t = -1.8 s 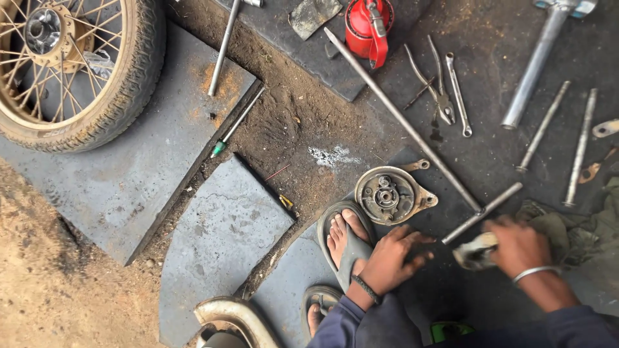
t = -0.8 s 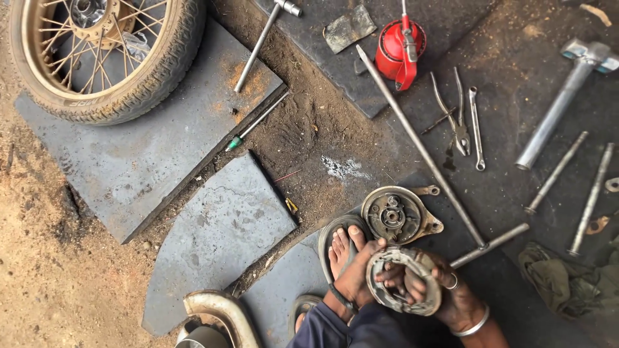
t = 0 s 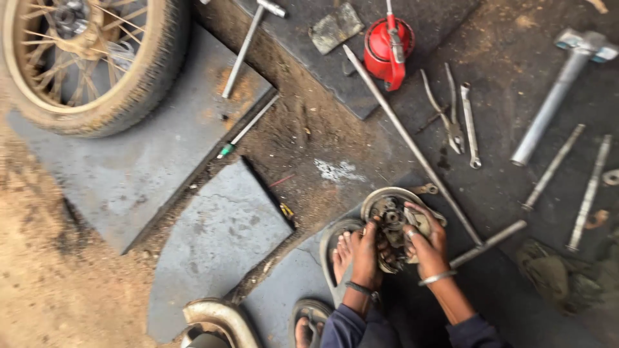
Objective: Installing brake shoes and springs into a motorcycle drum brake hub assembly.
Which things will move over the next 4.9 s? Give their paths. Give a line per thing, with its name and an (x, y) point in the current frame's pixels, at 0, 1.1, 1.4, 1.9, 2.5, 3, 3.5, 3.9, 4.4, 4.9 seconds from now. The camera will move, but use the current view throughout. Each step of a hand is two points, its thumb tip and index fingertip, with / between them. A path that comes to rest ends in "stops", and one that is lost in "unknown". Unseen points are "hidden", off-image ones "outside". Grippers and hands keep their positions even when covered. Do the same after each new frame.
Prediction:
pair of brake shoes with springs: (399, 240) (425, 252) (432, 251) (455, 265) (453, 266) (450, 259) (455, 293) (448, 282) (455, 281) (462, 273)
left hand: (375, 221)/(383, 225) (414, 242)/(417, 231) (424, 252)/(412, 229) (456, 283)/(454, 256) (448, 271)/(445, 261) (445, 263)/(442, 250) (441, 277)/(441, 274) (445, 260)/(447, 262) (451, 259)/(454, 262) (447, 255)/(450, 253)
right hand: (407, 229)/(408, 205) (432, 251)/(428, 227) (435, 254)/(437, 227) (459, 257)/(447, 236) (479, 241)/(460, 233) (481, 235)/(466, 224) (483, 289)/(462, 257) (488, 249)/(463, 244) (490, 256)/(461, 247) (481, 262)/(482, 242)

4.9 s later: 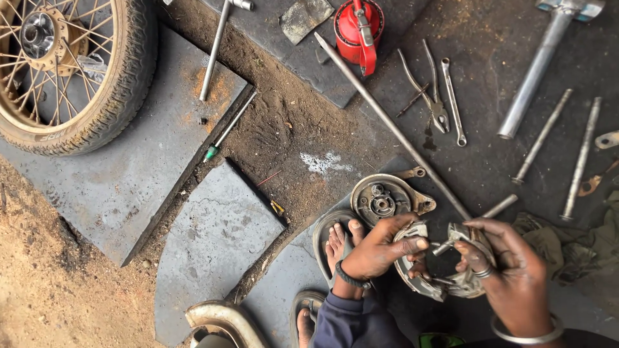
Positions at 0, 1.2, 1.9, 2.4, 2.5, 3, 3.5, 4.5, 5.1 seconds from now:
pair of brake shoes with springs: (445, 261) (431, 251) (422, 243) (423, 238) (426, 231) (421, 231) (417, 233) stops
left hand: (426, 246)/(432, 241) (418, 225)/(421, 225) (407, 219)/(410, 220) (425, 227)/(423, 216) (427, 225)/(423, 220) (417, 222)/(415, 216) (416, 223)/(416, 216) (401, 217)/(407, 216) (399, 216)/(404, 207)
right hand: (463, 248)/(464, 226) (446, 241)/(454, 218) (426, 242)/(428, 221) (426, 231)/(433, 210) (429, 227)/(438, 210) (431, 253)/(435, 215) (430, 250)/(431, 218) (443, 247)/(434, 217) (435, 245)/(429, 218)

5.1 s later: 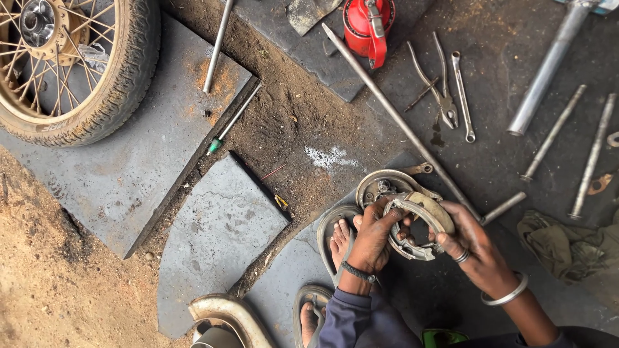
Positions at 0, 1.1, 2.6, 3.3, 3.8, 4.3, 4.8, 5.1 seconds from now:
pair of brake shoes with springs: (419, 224) (436, 250) (438, 233) (428, 240) (430, 241) (432, 234) (446, 210) (430, 207)
left hand: (403, 208)/(408, 199) (424, 236)/(429, 209) (428, 217)/(426, 210) (418, 214)/(420, 213) (417, 216)/(424, 220) (419, 215)/(425, 218) (438, 234)/(416, 219) (421, 226)/(401, 203)
right hand: (439, 237)/(433, 210) (444, 275)/(443, 248) (443, 252)/(441, 231) (441, 246)/(431, 238) (442, 248)/(432, 237) (441, 232)/(437, 227) (462, 196)/(471, 197) (453, 201)/(446, 191)

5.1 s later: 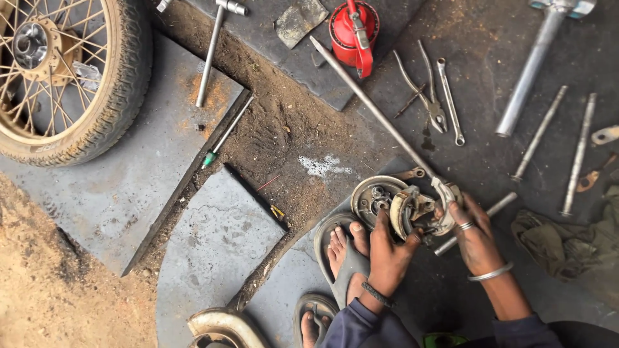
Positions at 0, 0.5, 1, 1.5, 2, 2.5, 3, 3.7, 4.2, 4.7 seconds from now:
pair of brake shoes with springs: (426, 211) (428, 210) (427, 211) (416, 229) (409, 227) (404, 225) (407, 221) (409, 218) (404, 204) (394, 247)
left hand: (419, 230)/(397, 209) (424, 236)/(407, 214) (420, 234)/(406, 208) (401, 220)/(398, 206) (399, 219)/(393, 210) (393, 213)/(387, 207) (398, 209)/(389, 204) (401, 204)/(394, 199) (393, 196)/(390, 190) (381, 234)/(378, 230)
right hand: (448, 204)/(440, 194) (454, 201)/(440, 191) (450, 206)/(439, 196) (432, 213)/(421, 193) (434, 207)/(417, 193) (423, 219)/(413, 204) (424, 211)/(412, 198) (435, 200)/(425, 193) (426, 181)/(414, 178) (409, 225)/(402, 220)

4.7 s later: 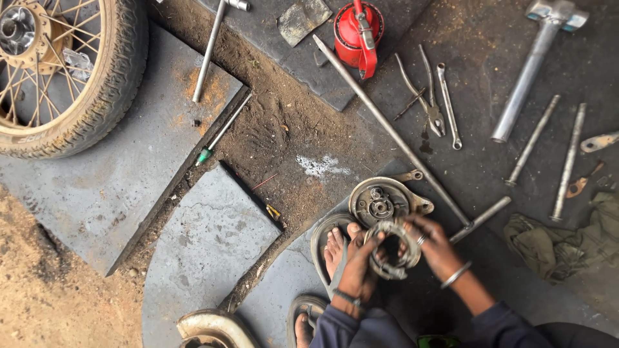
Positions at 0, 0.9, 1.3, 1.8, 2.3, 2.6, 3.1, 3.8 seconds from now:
pair of brake shoes with springs: (393, 247) (395, 259) (390, 237) (387, 224) (385, 223) (386, 223) (374, 215) (425, 242)
round brake backing plate with lever arm: (379, 206) (379, 206) (379, 206) (379, 206) (379, 206) (379, 206) (380, 210) (374, 218)
left hand: (381, 234)/(377, 230) (369, 241)/(377, 242) (375, 225)/(375, 224) (380, 226)/(356, 221) (374, 220)/(361, 216) (373, 218)/(368, 217) (374, 221)/(355, 214) (408, 236)/(410, 226)
right hand: (408, 226)/(400, 221) (406, 235)/(399, 235) (394, 216)/(404, 221) (390, 209)/(402, 215) (385, 208)/(402, 214) (387, 223)/(400, 214) (385, 222)/(390, 201) (435, 244)/(442, 225)

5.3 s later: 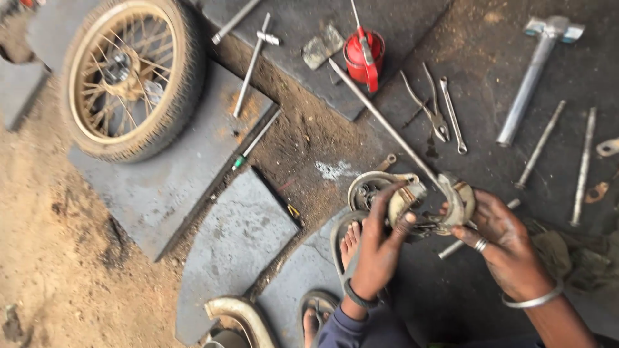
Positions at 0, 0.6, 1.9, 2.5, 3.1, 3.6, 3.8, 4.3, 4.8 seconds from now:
pair of brake shoes with springs: (431, 206) (465, 205) (425, 217) (420, 229) (428, 240) (434, 238) (434, 237) (437, 237) (434, 231)
left hand: (413, 217)/(400, 184) (431, 232)/(406, 192) (403, 205)/(400, 194) (401, 210)/(398, 200) (420, 218)/(424, 206) (412, 216)/(411, 206) (412, 216)/(411, 205) (412, 218)/(412, 206) (409, 208)/(418, 203)
right hand: (458, 231)/(460, 194) (501, 236)/(505, 194) (435, 232)/(442, 206) (430, 230)/(429, 211) (442, 239)/(435, 228) (446, 239)/(444, 218) (445, 242)/(444, 220) (447, 240)/(445, 218) (447, 230)/(442, 212)

